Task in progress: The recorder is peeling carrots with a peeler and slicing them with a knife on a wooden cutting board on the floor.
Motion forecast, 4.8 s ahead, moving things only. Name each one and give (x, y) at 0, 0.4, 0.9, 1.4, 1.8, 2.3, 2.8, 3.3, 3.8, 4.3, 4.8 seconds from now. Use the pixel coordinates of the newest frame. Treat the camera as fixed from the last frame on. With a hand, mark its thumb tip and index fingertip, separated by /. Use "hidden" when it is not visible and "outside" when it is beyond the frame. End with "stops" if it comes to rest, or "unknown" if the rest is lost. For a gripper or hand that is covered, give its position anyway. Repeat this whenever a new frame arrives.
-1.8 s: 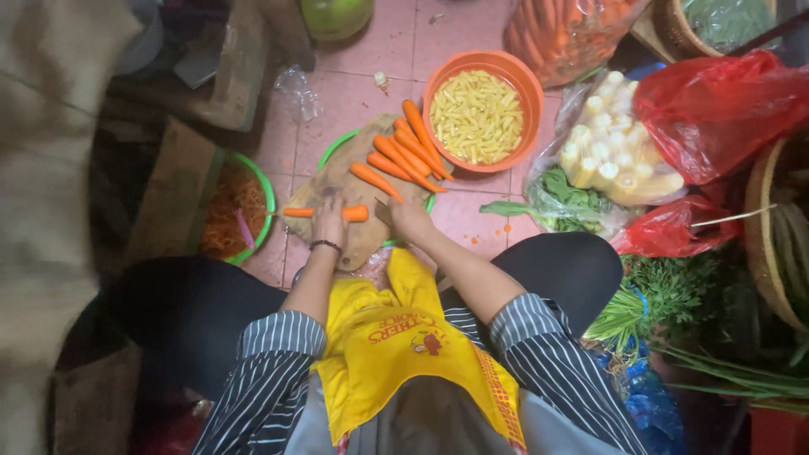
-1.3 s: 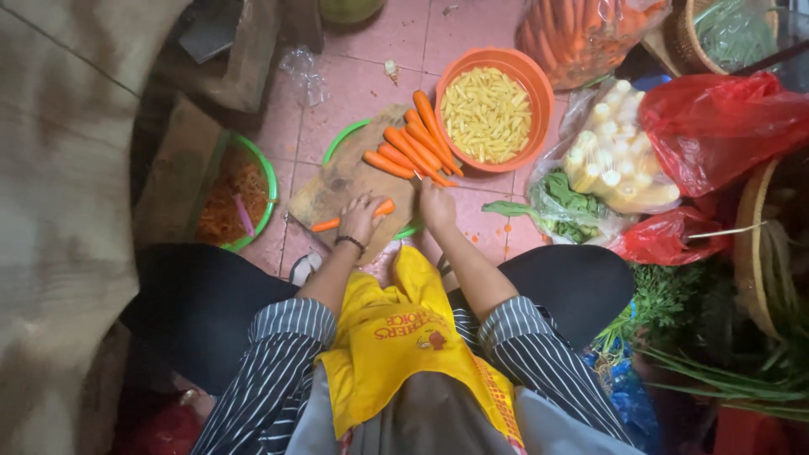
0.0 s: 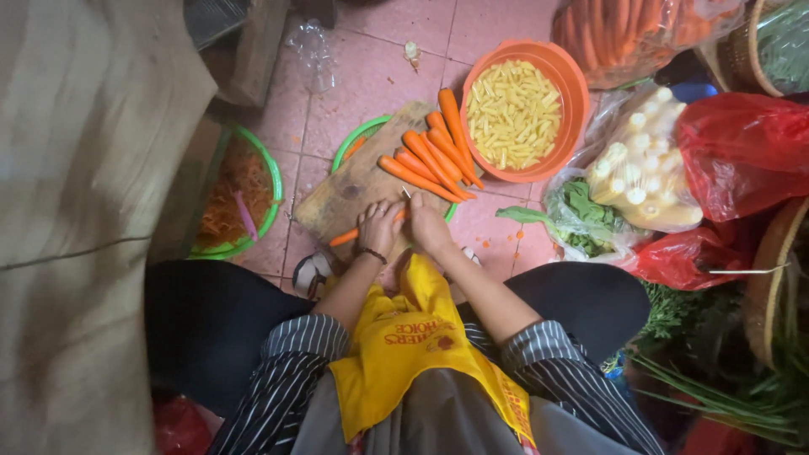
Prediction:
metal crinkle-cut knife: (407, 198) (407, 198) (422, 198) (436, 199) (436, 200) (438, 196) (406, 208) (436, 199) (410, 211) (413, 200) (395, 210)
peeled carrot: (368, 229) (371, 230) (401, 221) (370, 216) (385, 214) (391, 218) (390, 220) (386, 220) stops
left hand: (401, 220)/(402, 203) (403, 224)/(402, 206) (406, 234)/(405, 205) (344, 235)/(335, 218) (360, 235)/(359, 219) (365, 240)/(363, 221) (366, 238)/(363, 220) (358, 243)/(355, 224) (365, 244)/(361, 226) (366, 239)/(361, 223) (373, 235)/(368, 221)
right hand: (414, 212)/(415, 201) (412, 208)/(415, 205) (432, 286)/(418, 269) (444, 211)/(444, 208) (440, 206)/(446, 208) (439, 206)/(449, 204) (410, 223)/(415, 216) (429, 205)/(442, 209) (417, 218)/(416, 204) (417, 210)/(418, 197) (405, 217)/(408, 208)

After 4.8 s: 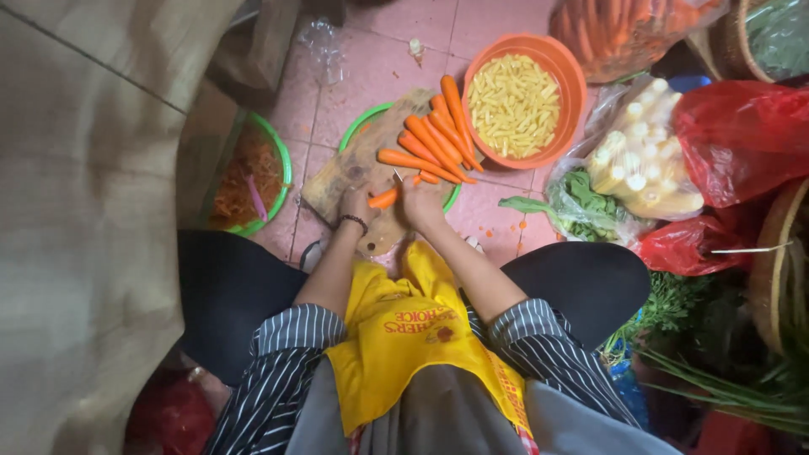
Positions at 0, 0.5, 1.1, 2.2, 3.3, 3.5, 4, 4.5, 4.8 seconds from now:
metal crinkle-cut knife: (398, 185) (411, 171) (390, 182) (401, 178) (395, 186) (391, 186) (394, 181) stops
left hand: (377, 211)/(373, 197) (378, 206)/(377, 187) (383, 195)/(385, 184) (392, 195)/(381, 190) stops
right hand: (408, 191)/(411, 183) (410, 182)/(421, 173) (401, 193)/(403, 187) (414, 199)/(415, 194) (410, 202)/(411, 202) (407, 198)/(408, 194) (409, 198)/(413, 195) stops

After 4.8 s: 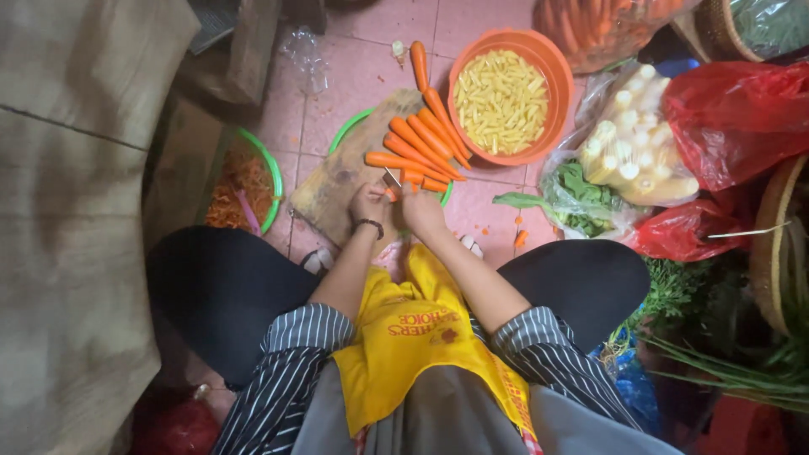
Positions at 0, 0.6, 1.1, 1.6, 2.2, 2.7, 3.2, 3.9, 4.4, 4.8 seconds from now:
metal crinkle-cut knife: (392, 181) (391, 183) (400, 176) (388, 179) (389, 182) (481, 175) (530, 235) (429, 204) (393, 197) (397, 189)
left hand: (388, 195)/(382, 192) (387, 191)/(383, 185) (387, 189)/(383, 186) (385, 189)/(382, 188) (382, 186)/(379, 184) (362, 188)/(353, 179) (370, 183)/(363, 174) (405, 200)/(415, 204) (374, 198)/(365, 198) (383, 202)/(381, 193)
right hand: (409, 199)/(411, 192) (403, 197)/(405, 186) (401, 193)/(412, 190) (398, 195)/(403, 192) (399, 193)/(403, 190) (489, 187)/(485, 184) (526, 241)/(530, 248) (437, 215)/(430, 206) (396, 213)/(404, 204) (401, 201)/(409, 195)

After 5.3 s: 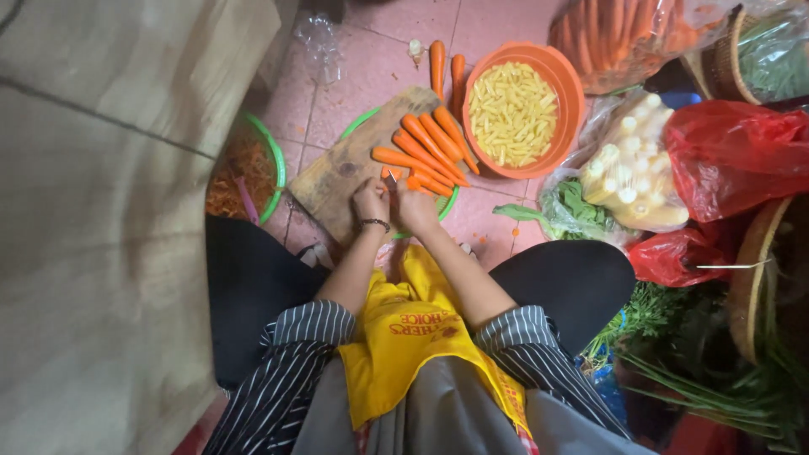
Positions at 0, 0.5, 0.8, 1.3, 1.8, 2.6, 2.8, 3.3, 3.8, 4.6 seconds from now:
metal crinkle-cut knife: (391, 185) (387, 186) (394, 184) (393, 184) (394, 180) (521, 144) (562, 111) (562, 101) (562, 102) (567, 110)
peeled carrot: (437, 67) (437, 67) (437, 67) (437, 67) (437, 67) (437, 67) (437, 67) (421, 47) (399, 62) (427, 54)
peeled carrot: (458, 80) (458, 80) (458, 80) (458, 80) (458, 80) (458, 80) (458, 80) (458, 80) (446, 51) (478, 55)
left hand: (384, 192)/(382, 188) (382, 190)/(382, 186) (387, 193)/(384, 188) (384, 195)/(383, 188) (391, 199)/(381, 186) (441, 68)/(443, 56) (443, 48)/(430, 33) (431, 56)/(425, 51) (425, 54)/(421, 49) (448, 78)/(468, 53)
right hand: (395, 195)/(405, 182) (398, 199)/(398, 186) (398, 196)/(406, 188) (398, 196)/(404, 193) (397, 194)/(405, 192) (523, 160)/(534, 156) (562, 130)/(575, 122) (565, 119)/(572, 113) (564, 120)/(576, 117) (568, 128)/(580, 126)

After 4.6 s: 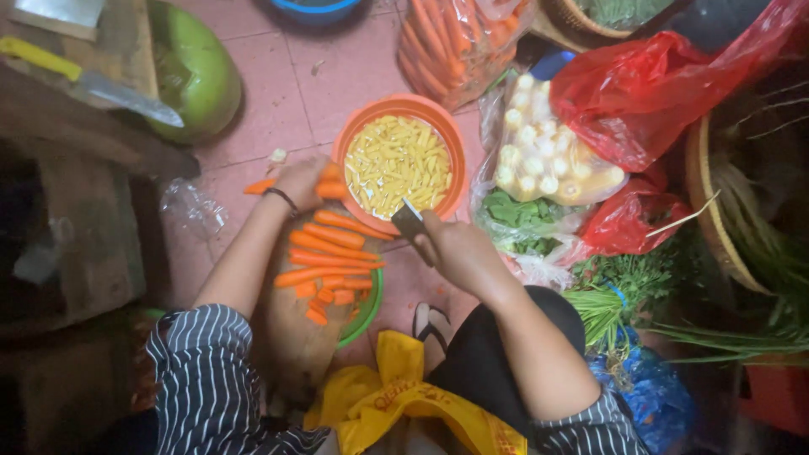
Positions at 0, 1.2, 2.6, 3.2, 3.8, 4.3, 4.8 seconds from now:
metal crinkle-cut knife: (408, 221) (427, 271) (324, 302) (312, 298) (310, 309) (315, 301) (322, 295)
peeled carrot: (288, 187) (315, 233) stops
peeled carrot: (325, 174) (344, 232) stops
short carrot chunk: hidden hidden (307, 313) (321, 299) (321, 299) (324, 298) (328, 294)
left hand: (320, 196)/(325, 164) (345, 305)/(349, 287) (311, 313)/(298, 309) (321, 299)/(315, 299) (327, 298)/(322, 300) (329, 296)/(323, 297) (327, 299)/(320, 293)
right hand: (417, 240)/(431, 227) (436, 286)/(448, 274) (341, 304)/(342, 297) (336, 308)/(335, 300) (334, 317)/(330, 309) (333, 311)/(335, 304) (332, 309)/(341, 297)

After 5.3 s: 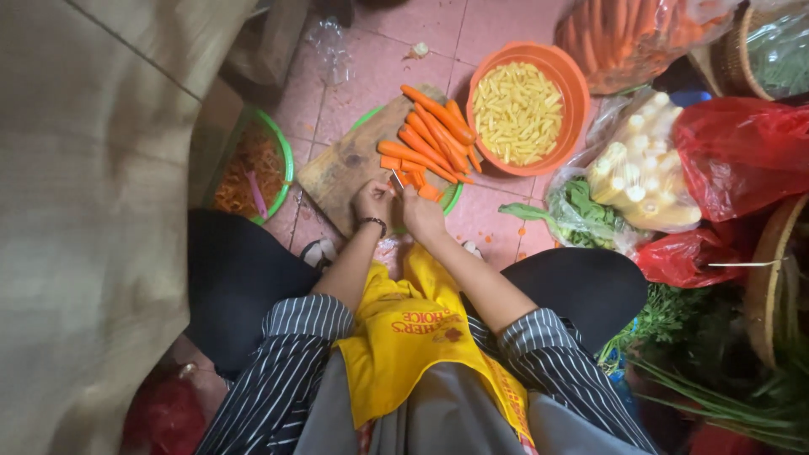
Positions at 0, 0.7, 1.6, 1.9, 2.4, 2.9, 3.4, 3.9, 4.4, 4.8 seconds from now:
metal crinkle-cut knife: (396, 182) (398, 182) (453, 161) (436, 200) (395, 205) (397, 183) (400, 181) (397, 185) (403, 181) (403, 181)
short carrot chunk: hidden hidden hidden hidden (360, 178) (390, 197) (393, 193) stops
left hand: (391, 191)/(389, 188) (395, 193)/(392, 190) (405, 166)/(404, 163) (404, 167)/(403, 164) (363, 174)/(353, 181) (382, 202)/(387, 194) (395, 193)/(388, 194) stops
right hand: (408, 200)/(412, 196) (404, 200)/(411, 198) (464, 167)/(471, 165) (452, 192)/(454, 195) (415, 205)/(411, 203) (414, 197)/(416, 194) (418, 202)/(419, 195) (416, 205)/(415, 200) (418, 195)/(420, 190) (423, 198)/(423, 192)

